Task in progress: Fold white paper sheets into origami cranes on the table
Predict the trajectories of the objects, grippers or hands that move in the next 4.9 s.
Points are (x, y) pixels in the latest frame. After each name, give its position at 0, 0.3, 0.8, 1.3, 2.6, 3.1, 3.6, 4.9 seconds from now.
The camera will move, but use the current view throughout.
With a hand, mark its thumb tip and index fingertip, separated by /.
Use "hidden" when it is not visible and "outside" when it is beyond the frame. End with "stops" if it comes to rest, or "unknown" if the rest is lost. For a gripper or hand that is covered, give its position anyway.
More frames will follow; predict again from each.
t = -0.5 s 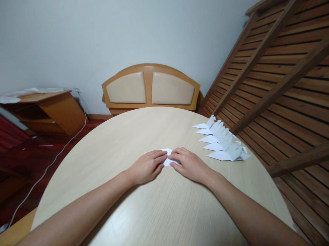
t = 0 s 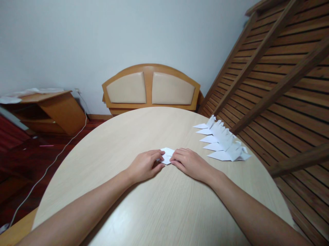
left hand: (163, 165)/(163, 163) (162, 159)/(162, 161) (161, 157)/(161, 157) (154, 156)/(163, 154) (166, 182)/(173, 164) (167, 179)/(173, 165) (165, 172)/(170, 162) (162, 163)/(166, 150)
right hand: (171, 162)/(170, 162) (173, 158)/(172, 162) (172, 158)/(166, 158) (168, 167)/(166, 159) (173, 152)/(171, 151) (173, 157)/(168, 155) (169, 170)/(163, 157) (167, 165)/(172, 150)

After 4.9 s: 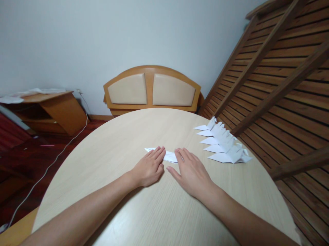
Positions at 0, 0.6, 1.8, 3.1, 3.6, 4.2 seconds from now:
partly folded white paper crane: (168, 156) (160, 154) (165, 158) (166, 160) (166, 161) (171, 148)
left hand: (163, 165)/(167, 152) (152, 154)/(151, 144) (162, 163)/(166, 153) (163, 164)/(168, 160) (162, 162)/(167, 161) (158, 149)/(152, 137)

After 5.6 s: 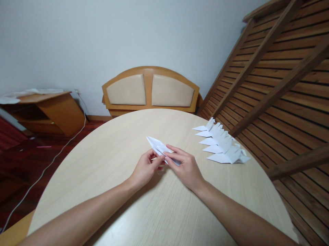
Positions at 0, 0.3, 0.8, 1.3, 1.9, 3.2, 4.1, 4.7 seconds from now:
partly folded white paper crane: (162, 150) (162, 150) (167, 158) (166, 161) (166, 167) (166, 175) (165, 166) (167, 160)
left hand: (167, 155)/(164, 157) (167, 155)/(162, 156) (166, 155)/(164, 155) (170, 159)/(167, 159) (171, 164)/(167, 165) (173, 173)/(168, 177) (170, 164)/(167, 164) (168, 156)/(166, 157)
right hand: (166, 157)/(161, 153) (165, 160)/(159, 155) (169, 156)/(167, 152) (167, 158)/(168, 157) (171, 154)/(171, 153) (178, 146)/(176, 151) (173, 150)/(168, 148) (166, 167)/(166, 154)

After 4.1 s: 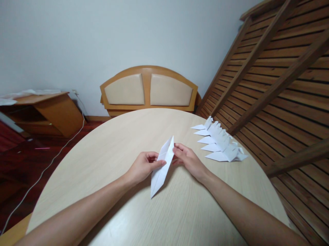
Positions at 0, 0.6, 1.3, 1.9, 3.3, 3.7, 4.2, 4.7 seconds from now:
partly folded white paper crane: (162, 165) (164, 159) (162, 153) (159, 151) (167, 159) stops
left hand: (168, 162)/(165, 163) (166, 155)/(164, 156) (162, 152)/(159, 152) (160, 150)/(157, 149) (160, 157)/(164, 156) (160, 160)/(165, 156) (160, 159)/(164, 158) (159, 160)/(164, 161)
right hand: (171, 149)/(165, 147) (163, 165)/(164, 153) (161, 165)/(163, 161) (160, 173)/(162, 163) (171, 157)/(165, 153) (173, 156)/(165, 153) (173, 160)/(166, 157) (170, 161)/(166, 160)

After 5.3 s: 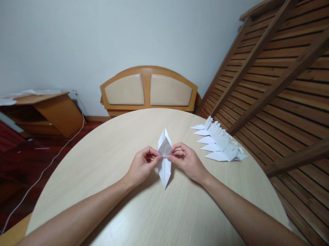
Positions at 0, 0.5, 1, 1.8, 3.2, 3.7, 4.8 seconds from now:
partly folded white paper crane: (164, 158) (164, 159) (165, 160) (165, 165) (164, 165) (163, 164) (165, 153)
left hand: (163, 157)/(160, 158) (163, 154)/(155, 151) (164, 156)/(161, 155) (168, 160)/(161, 161) (167, 159)/(159, 161) (162, 154)/(152, 157) (162, 156)/(163, 151)
right hand: (166, 157)/(170, 153) (165, 157)/(166, 152) (163, 159)/(166, 154) (165, 157)/(167, 156) (164, 164)/(166, 145) (164, 159)/(164, 158) (167, 156)/(163, 148)

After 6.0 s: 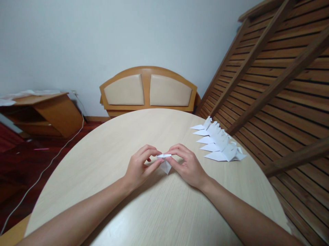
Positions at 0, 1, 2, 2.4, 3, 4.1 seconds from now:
partly folded white paper crane: (165, 162) (167, 161) (166, 155) (166, 153) stops
left hand: (162, 160)/(162, 156) (162, 156)/(161, 158) (160, 152)/(159, 154) (163, 157)/(158, 158) (164, 158)/(159, 159) (162, 158)/(161, 155)
right hand: (167, 157)/(162, 156) (166, 157)/(164, 156) (166, 159)/(166, 150) (167, 157)/(170, 143) (167, 156)/(173, 143) (167, 158)/(170, 150)

